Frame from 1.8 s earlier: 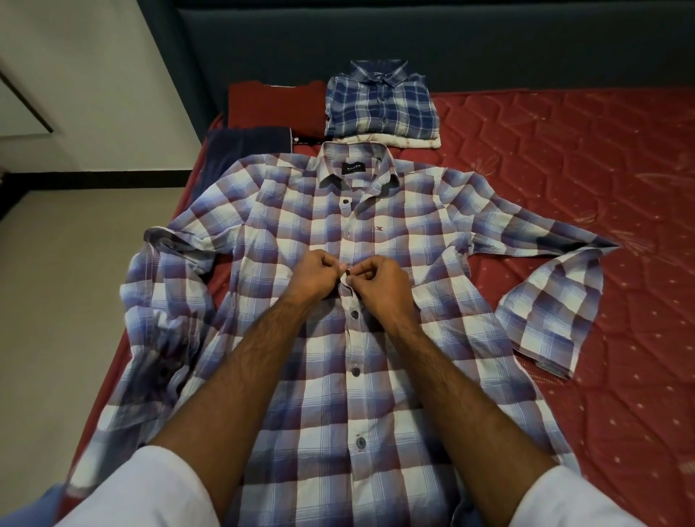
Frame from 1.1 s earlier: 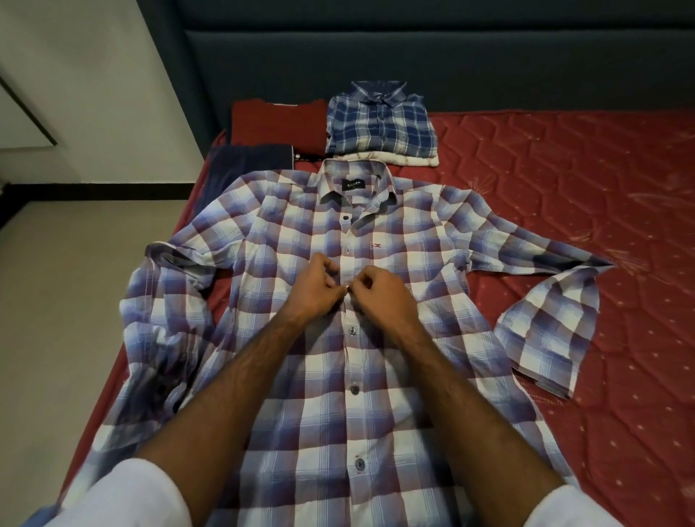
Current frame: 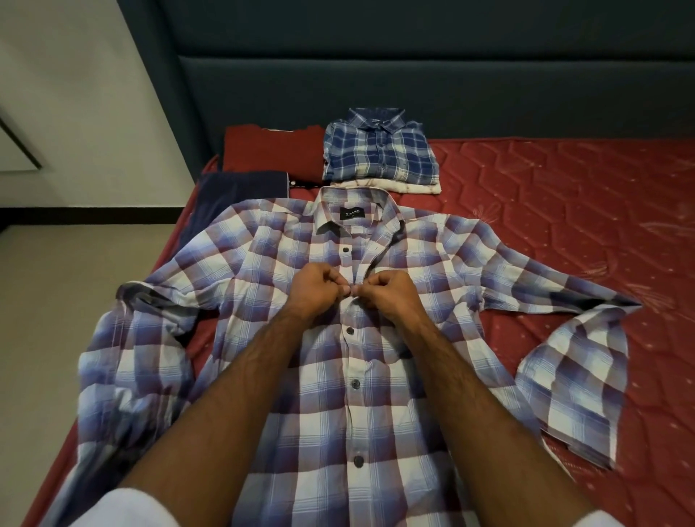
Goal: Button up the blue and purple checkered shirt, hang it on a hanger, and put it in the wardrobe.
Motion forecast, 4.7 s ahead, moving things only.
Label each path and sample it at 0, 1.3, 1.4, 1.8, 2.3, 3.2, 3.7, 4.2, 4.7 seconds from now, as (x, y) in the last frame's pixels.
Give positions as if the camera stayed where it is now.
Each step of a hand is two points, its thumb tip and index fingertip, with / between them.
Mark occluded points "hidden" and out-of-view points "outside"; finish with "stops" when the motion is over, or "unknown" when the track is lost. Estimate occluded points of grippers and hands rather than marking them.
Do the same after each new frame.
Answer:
blue and purple checkered shirt: (354, 380) (352, 382) (352, 382) (359, 394) (367, 395) (373, 389) stops
left hand: (345, 285)/(345, 287) (342, 281)/(335, 276) (342, 284)/(333, 275) (344, 277)/(338, 252) (344, 251)/(344, 248) (343, 249)/(348, 240) (342, 253)/(344, 246) (348, 250)/(347, 249) (341, 251)/(339, 244)
right hand: (354, 287)/(358, 294) (348, 287)/(351, 289) (353, 289)/(352, 289) (355, 260)/(360, 268) (355, 244)/(358, 250) (362, 250)/(361, 247) (352, 249)/(351, 250) (342, 253)/(348, 252) (348, 248)/(349, 257)

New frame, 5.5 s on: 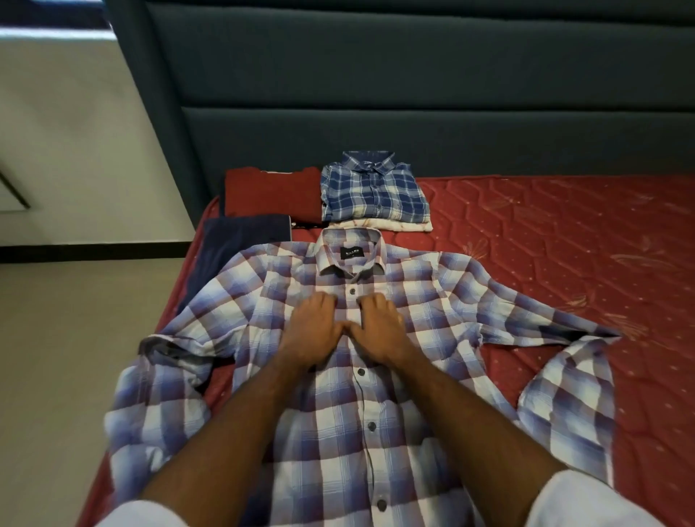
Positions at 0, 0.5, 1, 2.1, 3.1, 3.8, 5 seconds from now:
left hand: (349, 313)/(340, 299) (266, 384)/(250, 328) (197, 252)/(177, 222) unknown
right hand: (344, 317)/(355, 301) (294, 389)/(308, 330) (222, 252)/(236, 209) unknown

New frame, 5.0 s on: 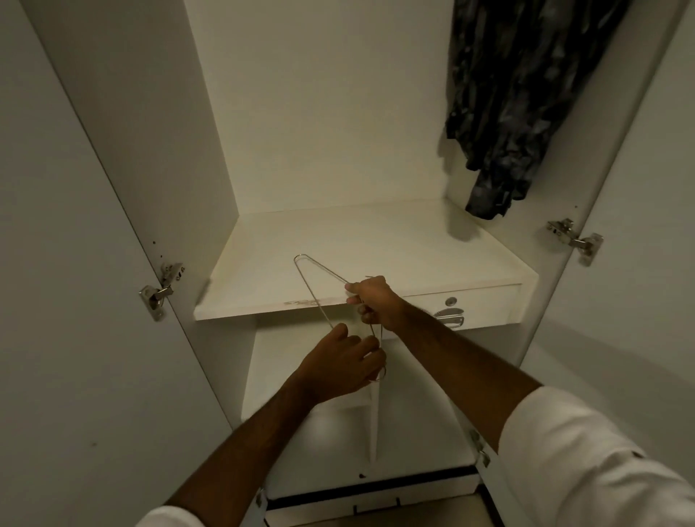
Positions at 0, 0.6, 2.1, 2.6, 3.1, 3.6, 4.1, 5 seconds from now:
metal wire hanger: (345, 310) (466, 458) hidden hidden hidden hidden hidden hidden
left hand: (377, 363)/(374, 351) (436, 464)/(420, 435) unknown
right hand: (345, 288)/(353, 291) (512, 461)/(500, 450) unknown

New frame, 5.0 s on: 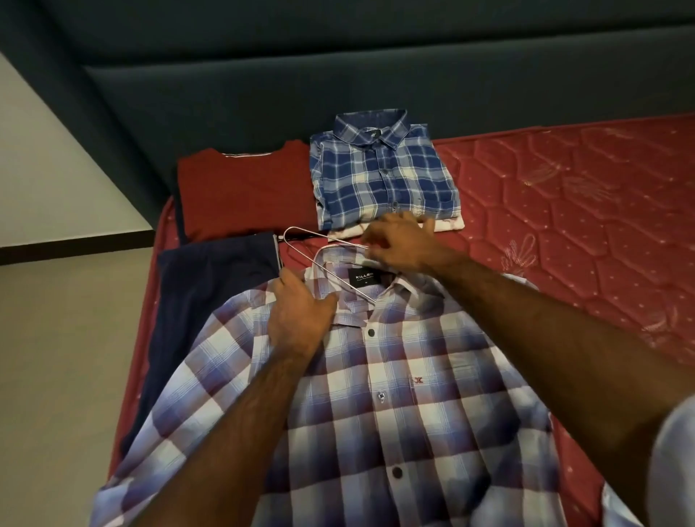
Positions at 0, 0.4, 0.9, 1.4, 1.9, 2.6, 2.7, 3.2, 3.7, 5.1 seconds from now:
blue and purple checkered shirt: (386, 456) (386, 459) (378, 443) (376, 442) (372, 445) (382, 448) (382, 449) (378, 449) (381, 449) (376, 445)
metal wire hanger: (353, 266) (347, 275) (344, 278) (345, 279) (367, 284) (388, 289) (387, 288) (382, 273) (384, 261) (359, 257)
left hand: (343, 291)/(307, 278) (322, 282)/(314, 281) (288, 264)/(293, 256) (285, 260)/(304, 252) (353, 306)/(337, 265) (367, 349)/(366, 327) (368, 350)/(366, 326) (374, 351)/(364, 313) (439, 354)/(453, 324) (333, 315)/(344, 310)
right hand: (373, 252)/(367, 244) (367, 264)/(360, 257) (381, 273)/(371, 273) (372, 290)/(360, 283) (367, 267)/(359, 258) (404, 304)/(399, 287) (402, 295)/(395, 284) (403, 265)/(391, 253) (401, 233)/(398, 230) (396, 308)/(395, 305)

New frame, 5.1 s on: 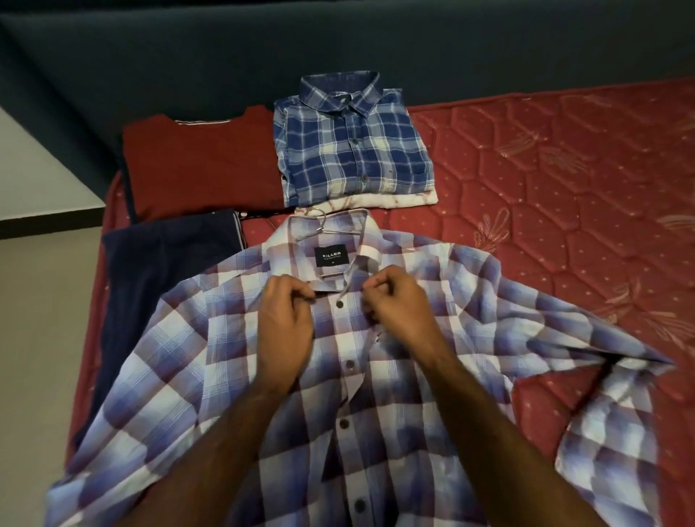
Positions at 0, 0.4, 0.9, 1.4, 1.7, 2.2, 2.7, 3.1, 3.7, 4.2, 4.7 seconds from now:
left hand: (298, 297)/(310, 292) (321, 282)/(324, 254) (316, 274)/(322, 262) (324, 265)/(324, 271) (324, 265)/(327, 270) (322, 268)/(322, 273) (322, 273)/(326, 273) (329, 290)/(332, 273) (328, 276)/(326, 270) (325, 274)/(326, 275) (322, 260)/(325, 263)
right hand: (364, 289)/(363, 287) (359, 279)/(364, 271) (369, 282)/(369, 281) (337, 282)/(336, 290) (338, 282)/(333, 282) (325, 284)/(330, 281) (329, 286)/(331, 280) (335, 279)/(327, 283) (334, 279)/(327, 279) (331, 283)/(331, 281) (340, 287)/(343, 277)

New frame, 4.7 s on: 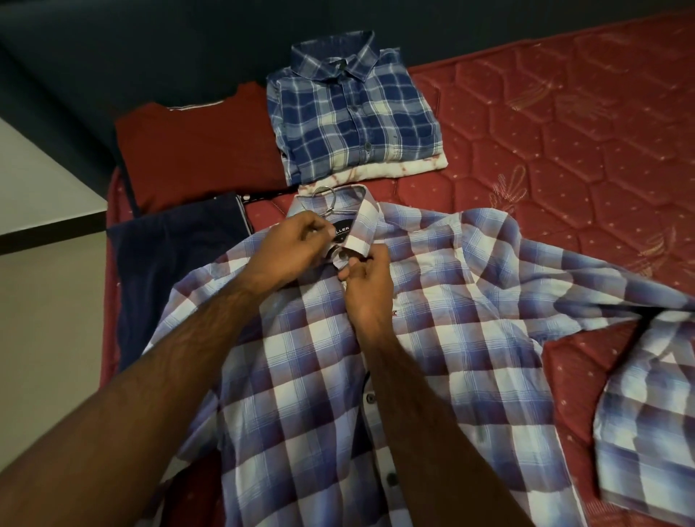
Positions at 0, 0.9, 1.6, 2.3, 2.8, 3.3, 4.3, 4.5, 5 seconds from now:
blue and purple checkered shirt: (364, 398) (391, 434) hidden hidden hidden hidden hidden hidden hidden
metal wire hanger: (332, 213) (368, 113) hidden hidden hidden hidden hidden hidden hidden
left hand: (331, 233)/(334, 236) (332, 136)/(323, 134) unknown
right hand: (352, 260)/(354, 250) (484, 132)/(498, 102) unknown

